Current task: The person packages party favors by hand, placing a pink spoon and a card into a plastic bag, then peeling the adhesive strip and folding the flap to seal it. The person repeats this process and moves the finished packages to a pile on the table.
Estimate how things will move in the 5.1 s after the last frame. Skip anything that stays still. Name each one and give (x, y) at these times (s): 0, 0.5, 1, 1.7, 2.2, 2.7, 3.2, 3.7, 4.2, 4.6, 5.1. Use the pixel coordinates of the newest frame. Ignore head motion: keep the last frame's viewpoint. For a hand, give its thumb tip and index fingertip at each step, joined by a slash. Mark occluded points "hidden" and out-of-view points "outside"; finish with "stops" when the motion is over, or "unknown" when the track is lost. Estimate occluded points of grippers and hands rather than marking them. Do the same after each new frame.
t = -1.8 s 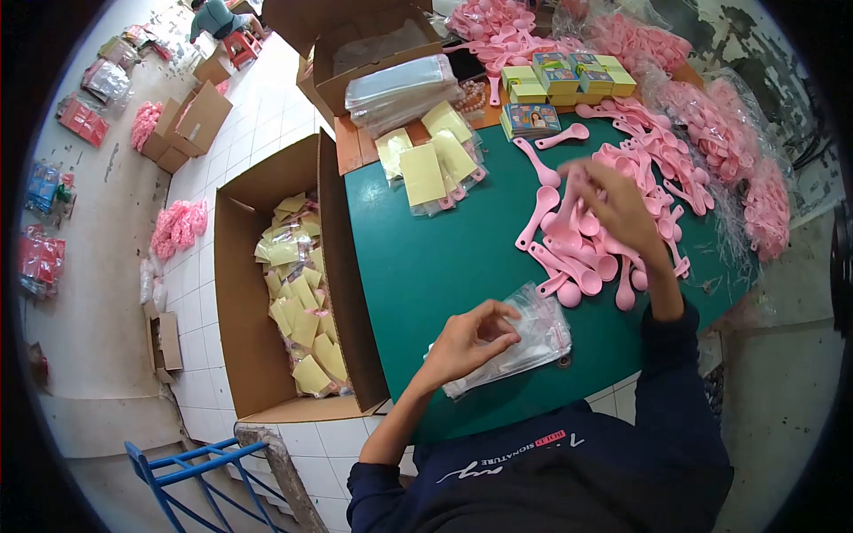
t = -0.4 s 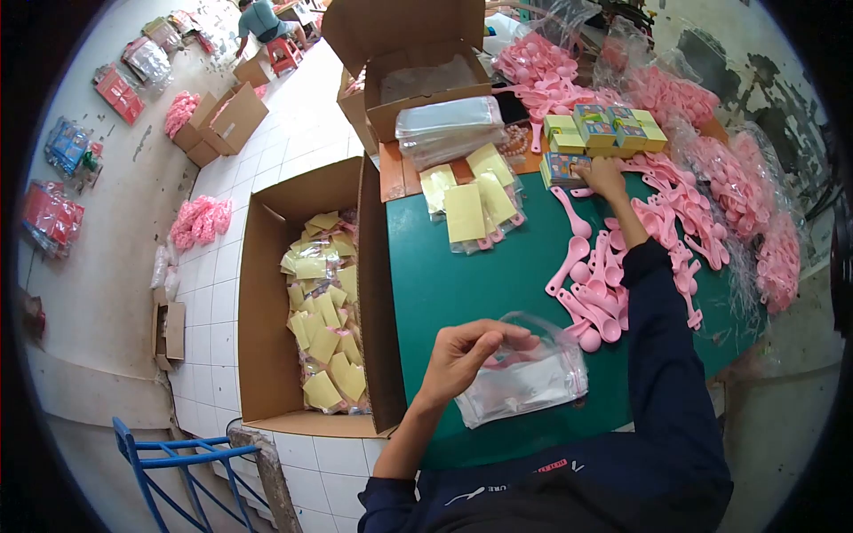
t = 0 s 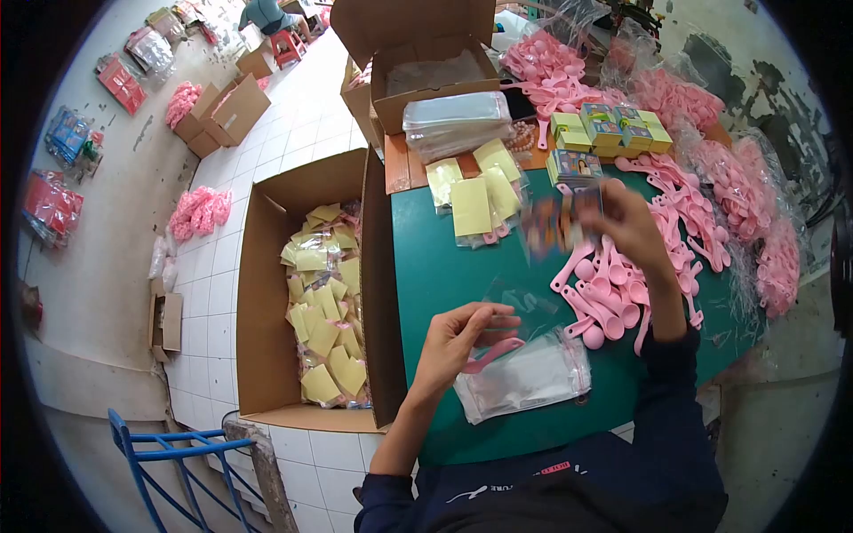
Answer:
pink plastic spoon: (493, 353) (515, 379) (522, 363) (525, 375) (527, 380) (519, 381) (522, 404) (527, 411) (524, 413) (500, 269) (500, 269)
clear plastic bag: (507, 326) (522, 365) (527, 353) (505, 358) (506, 363) (502, 365) (507, 387) (508, 380) (504, 384) (477, 249) (477, 249)
picture card with yellow back: (560, 221) (538, 357) (527, 349) (501, 348) (504, 352) (500, 349) (505, 370) (507, 376) (503, 380) (475, 244) (475, 244)
pink plastic spoon: hidden hidden hidden (578, 327) (578, 327) (578, 327) (578, 327) (578, 327) (578, 327) (582, 327) (616, 312)
left hand: (488, 306)/(508, 311) (528, 356)/(530, 327) (490, 383)/(486, 328) (499, 420)/(483, 380) (510, 413)/(476, 370) (501, 413)/(514, 401) (498, 430)/(496, 415) (503, 424)/(495, 420) (499, 422)/(488, 391) (532, 350)/(527, 326) (537, 357)/(530, 347)
right hand: (581, 215)/(577, 203) (554, 362)/(551, 339) (562, 359)/(577, 354) (525, 427)/(522, 412) (527, 437)/(528, 426) (722, 276)/(725, 259) (531, 421)/(532, 409) (536, 405)/(539, 403) (533, 407)/(530, 379) (590, 334)/(582, 320) (627, 319)/(626, 311)

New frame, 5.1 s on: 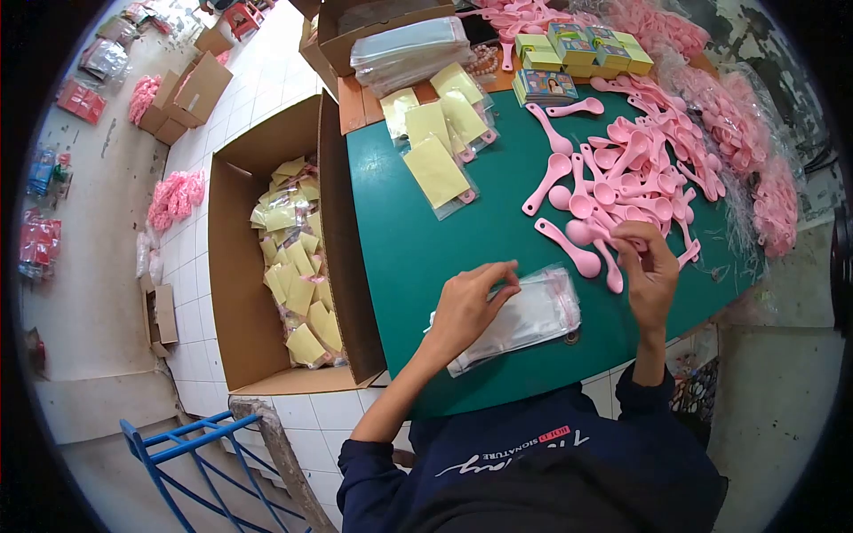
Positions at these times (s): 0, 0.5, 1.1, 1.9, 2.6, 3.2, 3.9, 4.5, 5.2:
pink plastic spoon: (602, 236) (563, 261) (528, 292) (444, 289) (458, 306) (487, 317) (505, 313) (513, 311) (521, 319)
clear plastic bag: (520, 313) (509, 306) (511, 305) (470, 289) (480, 291) (494, 308) (515, 297) (491, 293) (503, 299)
picture card with yellow back: (548, 84) (548, 84) (548, 84) (544, 82) (509, 264) (510, 293) (500, 290) (486, 278) (497, 282)
left hand: (515, 291)/(506, 279) (491, 291)/(482, 276) (500, 287)/(509, 271) (453, 272)/(461, 265) (463, 272)/(477, 258) (499, 285)/(506, 241) (471, 309)/(447, 249) (483, 355)/(460, 311) (490, 349)/(473, 308)
right hand: (615, 243)/(613, 234) (597, 272)/(599, 266) (553, 267)/(563, 220) (559, 73)/(574, 72) (546, 251)/(545, 238) (537, 286)/(542, 266) (544, 296)/(544, 288) (520, 364)/(514, 341) (624, 323)/(614, 303)

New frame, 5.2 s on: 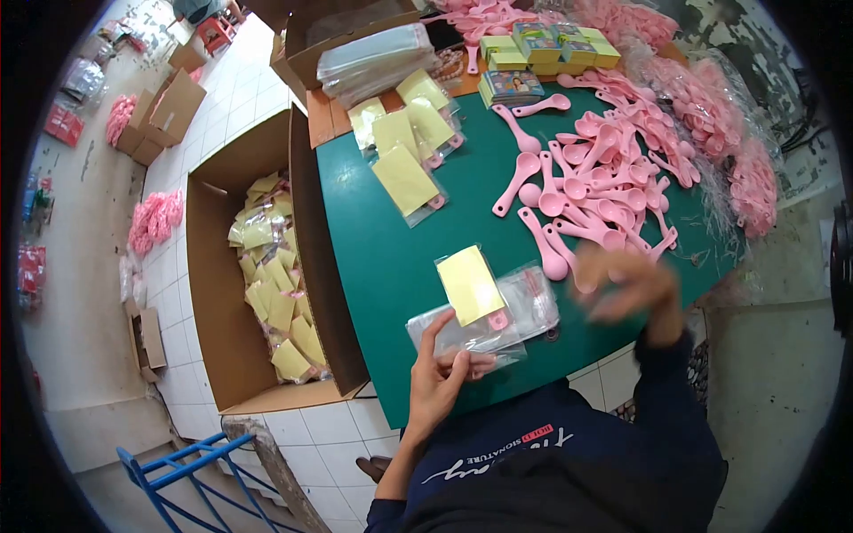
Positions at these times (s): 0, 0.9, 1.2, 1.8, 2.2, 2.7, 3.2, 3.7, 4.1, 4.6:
pink plastic spoon: (497, 320) (505, 335) (508, 334) (503, 340) (440, 200) stops
clear plastic bag: (477, 301) (482, 315) (480, 304) (475, 309) (412, 177) stops
picture card with yellow back: (471, 285) (477, 298) (479, 299) (473, 304) (409, 172) stops
pink plastic spoon: (542, 244) (542, 244) (542, 244) (542, 244) (540, 240) (565, 254) (558, 252) (532, 265) (507, 278) (462, 277)
clear plastic bag: hidden hidden hidden hidden (497, 316) (498, 315) (491, 302) (487, 304) (482, 297) (466, 260)
left hand: (468, 352)/(449, 313) (484, 369)/(476, 355) (483, 356)/(473, 354) (475, 353)/(465, 340) (470, 269)/(462, 241) (505, 286)/(498, 276) (487, 286)/(493, 263) (488, 287)/(491, 256) (479, 249)/(492, 228) (449, 251)/(480, 248)
right hand: (600, 316)/(589, 297) (518, 350)/(517, 337) (514, 332)/(516, 333) (512, 328)/(508, 315) (531, 232)/(538, 209) (582, 239)/(583, 216) (590, 244)/(592, 223) (564, 251)/(565, 222) (530, 253)/(537, 227) (529, 77)/(539, 82)

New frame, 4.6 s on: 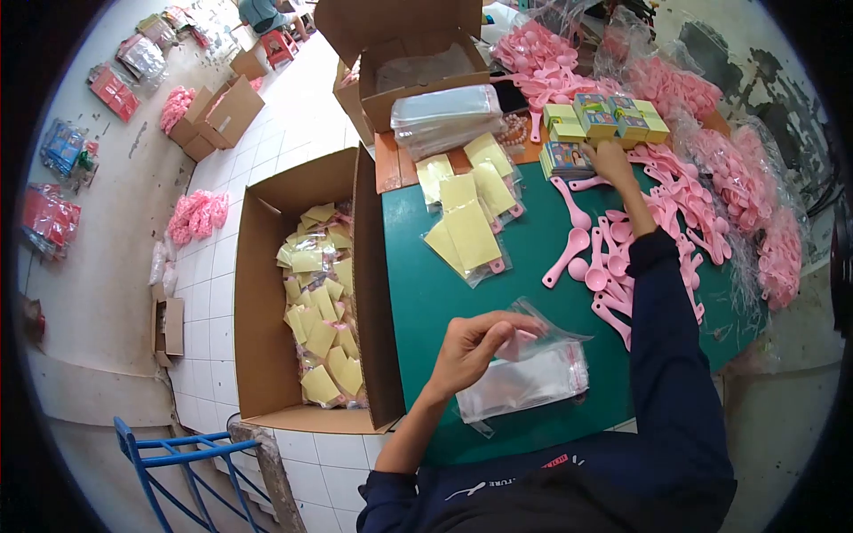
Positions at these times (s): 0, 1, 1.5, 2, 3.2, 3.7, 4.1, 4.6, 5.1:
pink plastic spoon: (513, 344) (511, 372) (514, 385) (523, 390) (540, 358) (521, 382) stops
clear plastic bag: (526, 336) (520, 365) (526, 372) (527, 380) (543, 351) (508, 360) stops
picture card with yellow back: (570, 156) (542, 361) (550, 370) (543, 369) (537, 344) (508, 346) stops
left hand: (510, 324)/(535, 322) (518, 354)/(518, 354) (527, 362)/(527, 361) (542, 370)/(545, 318) (487, 353)/(476, 321) (494, 409)/(474, 371) (496, 420)/(478, 387) (494, 425)/(499, 431) (477, 415)/(507, 421)
right hand: (587, 151)/(595, 155) (562, 353)/(573, 341) (571, 375)/(586, 362) (558, 378)/(554, 365) (570, 352)/(570, 348) (528, 417)/(525, 401) (520, 387)/(513, 369) (515, 420)/(508, 406) (503, 434)/(506, 418)

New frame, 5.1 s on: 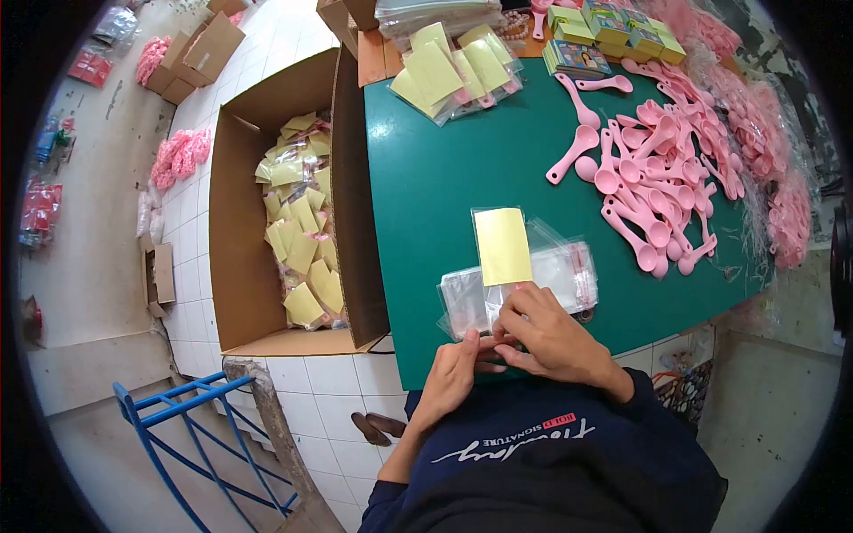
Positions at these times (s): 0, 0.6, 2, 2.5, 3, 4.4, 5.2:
pink plastic spoon: (522, 285) (526, 301) (541, 328) (534, 325) (489, 111) stops
clear plastic bag: (505, 266) (509, 282) (511, 291) (503, 290) (455, 125) stops
picture card with yellow back: (504, 247) (505, 257) (509, 285) (502, 285) (449, 125) stops
pink plastic spoon: (573, 153) (573, 153) (573, 153) (573, 153) (593, 147) (576, 236) (517, 273)
clear plastic bag: hidden hidden hidden hidden (534, 273) (530, 281) (522, 250)
left hand: (472, 328)/(505, 338) (495, 321)/(522, 328) (504, 347)/(494, 338) (496, 345)/(485, 305) (529, 247)/(515, 224) (536, 274)/(531, 229) (514, 217)/(543, 221)
right hand: (502, 352)/(506, 332) (703, 191)/(699, 179) (544, 313)/(552, 310) (535, 319)/(531, 289) (572, 186)/(554, 176) (609, 211)/(608, 185) (606, 205)/(557, 218)

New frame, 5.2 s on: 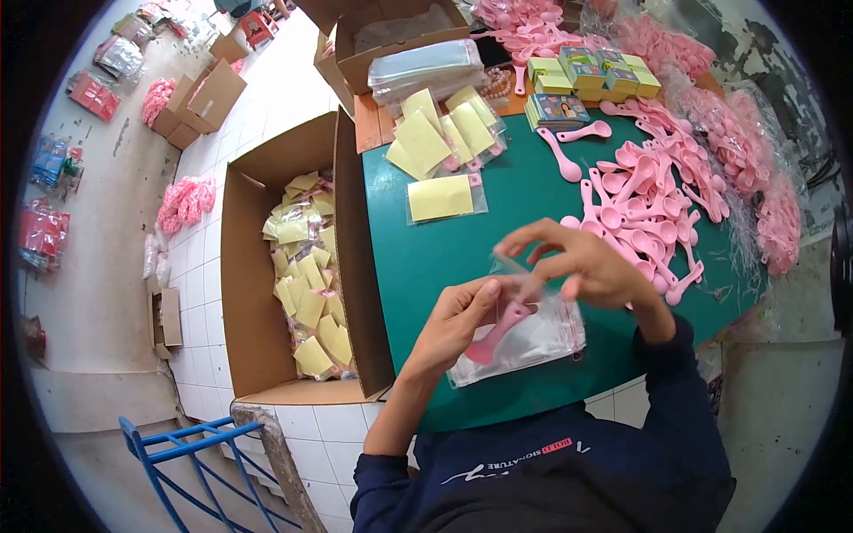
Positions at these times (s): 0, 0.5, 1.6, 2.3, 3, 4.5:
pink plastic spoon: (500, 330) (488, 325) (501, 351) (513, 336) (511, 338) (519, 362)
clear plastic bag: (507, 309) (501, 301) (511, 339) (521, 326) (492, 319) (501, 342)
picture card with yellow back: (560, 108) (558, 108) (535, 327) (514, 321) (489, 303) (497, 324)
left hand: (496, 282)/(525, 281) (478, 275)/(509, 271) (517, 324)/(527, 305) (480, 345)/(473, 287) (479, 381)/(465, 338) (480, 387)/(482, 366)
right hand: (569, 271)/(534, 280) (574, 103)/(579, 95) (547, 327)/(559, 305) (545, 325)/(556, 318) (501, 398)/(501, 381) (530, 380)/(529, 366)

